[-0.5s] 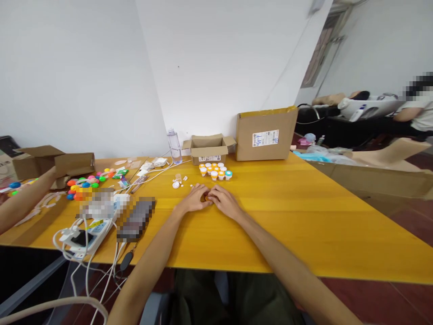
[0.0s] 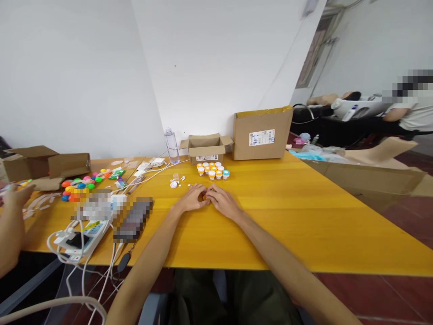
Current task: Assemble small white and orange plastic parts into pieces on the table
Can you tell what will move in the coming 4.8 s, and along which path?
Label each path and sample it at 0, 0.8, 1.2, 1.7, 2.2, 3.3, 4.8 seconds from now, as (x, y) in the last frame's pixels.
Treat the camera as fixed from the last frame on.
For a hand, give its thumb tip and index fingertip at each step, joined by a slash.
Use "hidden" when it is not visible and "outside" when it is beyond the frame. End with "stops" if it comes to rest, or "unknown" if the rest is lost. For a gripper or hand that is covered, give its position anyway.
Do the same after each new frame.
orange plastic ring cap: (204, 197) (204, 197) (204, 196) (207, 195) (195, 186) (180, 188) hidden
left hand: (208, 202)/(206, 198) (208, 201)/(206, 199) (208, 201)/(205, 199) (207, 199)/(205, 198) (196, 188)/(197, 185) (208, 200)/(208, 198) (192, 191)/(196, 190)

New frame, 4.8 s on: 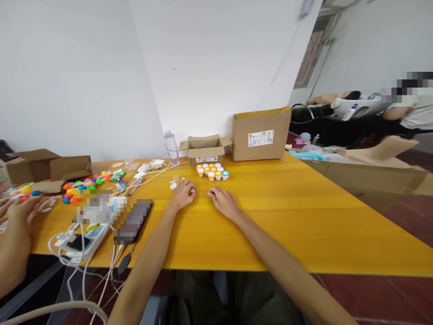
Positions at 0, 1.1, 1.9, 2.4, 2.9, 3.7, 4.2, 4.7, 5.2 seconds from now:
left hand: (192, 193)/(196, 192) (177, 187)/(179, 183) (178, 187)/(180, 182) (174, 187)/(178, 182) (178, 183)/(179, 178) (187, 184)/(185, 176) (184, 182)/(182, 174) (187, 180)/(183, 170) (206, 168)/(205, 160)
right hand: (209, 194)/(207, 196) (195, 190)/(189, 193) (185, 198)/(182, 189) (183, 197)/(187, 185) (182, 193)/(185, 184) (186, 193)/(191, 183) (185, 195)/(180, 180) (203, 184)/(204, 165) (206, 171)/(204, 161)

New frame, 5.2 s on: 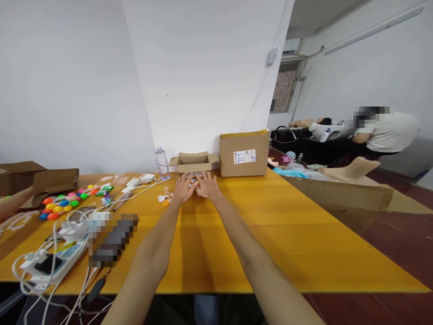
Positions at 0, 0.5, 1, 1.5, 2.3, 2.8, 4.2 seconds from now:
bunch of white and orange plastic pieces: (195, 183) (199, 188) (240, 211) (264, 221) (261, 214) (264, 217) (264, 217)
white and teal plastic piece: hidden hidden hidden hidden hidden (290, 227) (215, 231)
left hand: (194, 184)/(194, 176) (195, 181)/(199, 181) (233, 195)/(237, 199) (254, 203)/(259, 205) (241, 201)/(241, 194) (169, 194)/(160, 188) (190, 191)/(189, 187)
right hand: (194, 187)/(193, 177) (198, 184)/(196, 183) (237, 201)/(233, 198) (260, 210)/(252, 204) (267, 203)/(259, 197) (288, 236)/(280, 220) (217, 238)/(210, 229)

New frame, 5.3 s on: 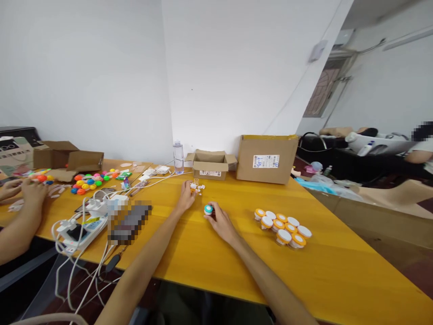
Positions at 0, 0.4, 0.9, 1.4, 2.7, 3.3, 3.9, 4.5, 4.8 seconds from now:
left hand: (196, 191)/(195, 184) (214, 206)/(217, 209) (209, 206)/(210, 210) (207, 203)/(207, 210) stops

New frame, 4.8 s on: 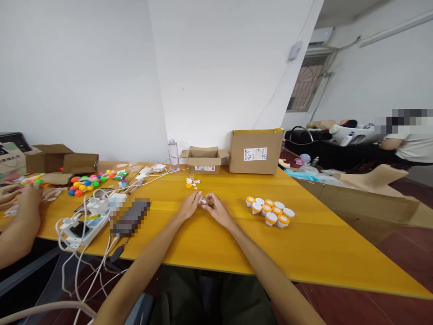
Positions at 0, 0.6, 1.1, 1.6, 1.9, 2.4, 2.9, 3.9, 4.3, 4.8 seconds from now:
white and teal plastic piece: (202, 201) (202, 202) (201, 201) (197, 197) (190, 193) (195, 197) (192, 196) (192, 194) (197, 196) (199, 197)
clear plastic cap: hidden hidden hidden (212, 197) (207, 203) (191, 195) (178, 187) (173, 186) stops
left hand: (202, 193)/(200, 202) (202, 193)/(199, 202) (201, 192)/(199, 202) (197, 187)/(196, 198) (187, 183)/(189, 197) (193, 186)/(195, 199) (188, 185)/(194, 195) (187, 183)/(193, 192) (197, 187)/(196, 197) (206, 201)/(206, 200)
right hand: (201, 205)/(203, 201) (201, 206)/(203, 201) (201, 205)/(202, 200) (206, 200)/(208, 198) (203, 208)/(204, 206) (194, 206)/(191, 200) (180, 190)/(177, 190) (180, 202)/(177, 202) (198, 201)/(198, 197) (202, 199)/(199, 199)

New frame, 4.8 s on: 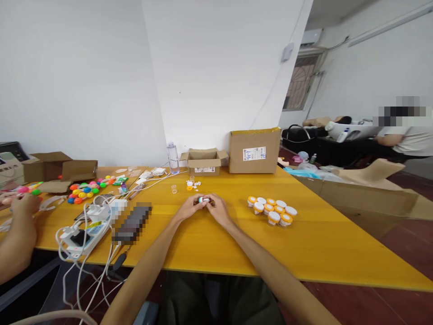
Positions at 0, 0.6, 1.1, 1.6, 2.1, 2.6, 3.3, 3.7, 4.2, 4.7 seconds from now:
right hand: (204, 202)/(201, 202) (203, 204)/(201, 206) (204, 203)/(201, 205) (207, 201)/(204, 200) (207, 202)/(205, 200) (201, 204)/(202, 202) (203, 199)/(203, 205) (203, 199)/(204, 206) (204, 197)/(205, 207) (204, 197)/(207, 208)

